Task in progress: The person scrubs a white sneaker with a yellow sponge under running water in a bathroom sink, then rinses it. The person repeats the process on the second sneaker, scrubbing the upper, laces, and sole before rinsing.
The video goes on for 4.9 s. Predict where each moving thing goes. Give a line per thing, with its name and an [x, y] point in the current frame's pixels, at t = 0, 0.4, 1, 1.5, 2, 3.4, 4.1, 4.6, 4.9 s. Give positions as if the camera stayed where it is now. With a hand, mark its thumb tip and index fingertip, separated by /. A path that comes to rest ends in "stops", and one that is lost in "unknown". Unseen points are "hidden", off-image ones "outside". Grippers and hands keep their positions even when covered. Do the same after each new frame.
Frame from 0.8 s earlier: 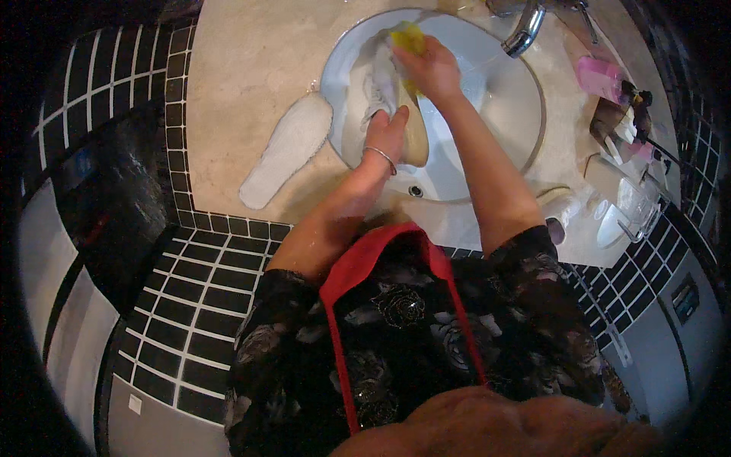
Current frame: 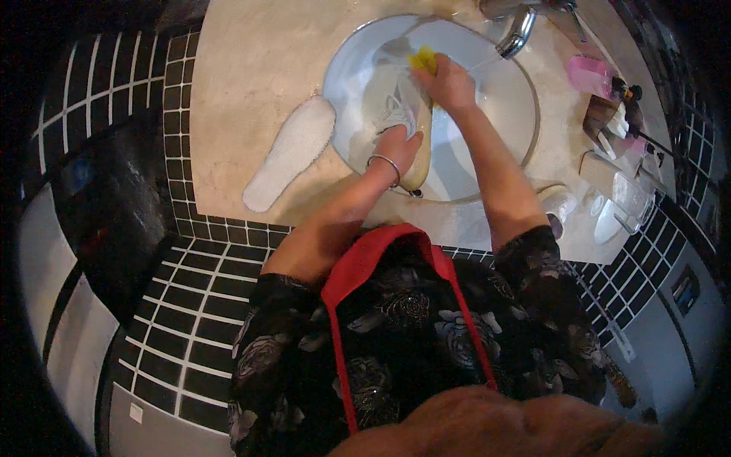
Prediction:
white sneaker: [409, 120] [412, 122] [415, 125] [420, 124] [421, 124] [429, 136] [400, 98] [406, 101] [407, 100]
yellow sponge: [424, 61] [428, 64] [441, 86] [447, 123] [446, 122] [446, 118] [418, 62] [428, 70] [430, 80]
left hand: [423, 134]/[405, 144] [429, 137]/[412, 142] [430, 137]/[416, 145] [434, 139]/[418, 146] [432, 139]/[418, 145] [422, 116]/[431, 138] [388, 79]/[410, 81] [386, 77]/[416, 83] [399, 81]/[417, 89]
right hand: [419, 85]/[438, 71] [423, 88]/[440, 73] [431, 95]/[448, 87] [435, 110]/[452, 104] [435, 116]/[452, 104] [439, 121]/[450, 118] [411, 82]/[429, 75] [411, 90]/[430, 80] [422, 98]/[438, 93]

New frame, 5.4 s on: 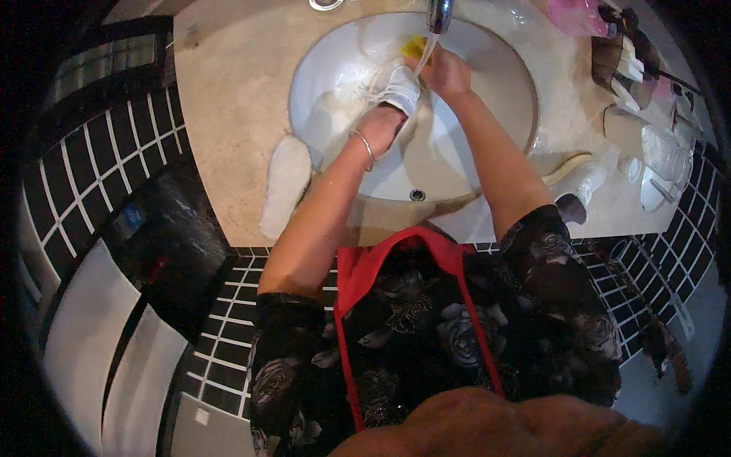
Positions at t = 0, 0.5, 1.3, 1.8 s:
yellow sponge: [416, 49] [428, 59] [395, 69] [422, 57]
left hand: [405, 119]/[402, 117] [419, 81]/[417, 76] [422, 99]/[421, 84] [426, 93]/[427, 78]
right hand: [407, 65]/[425, 47] [418, 69]/[431, 54] [384, 76]/[387, 60] [399, 64]/[397, 53]

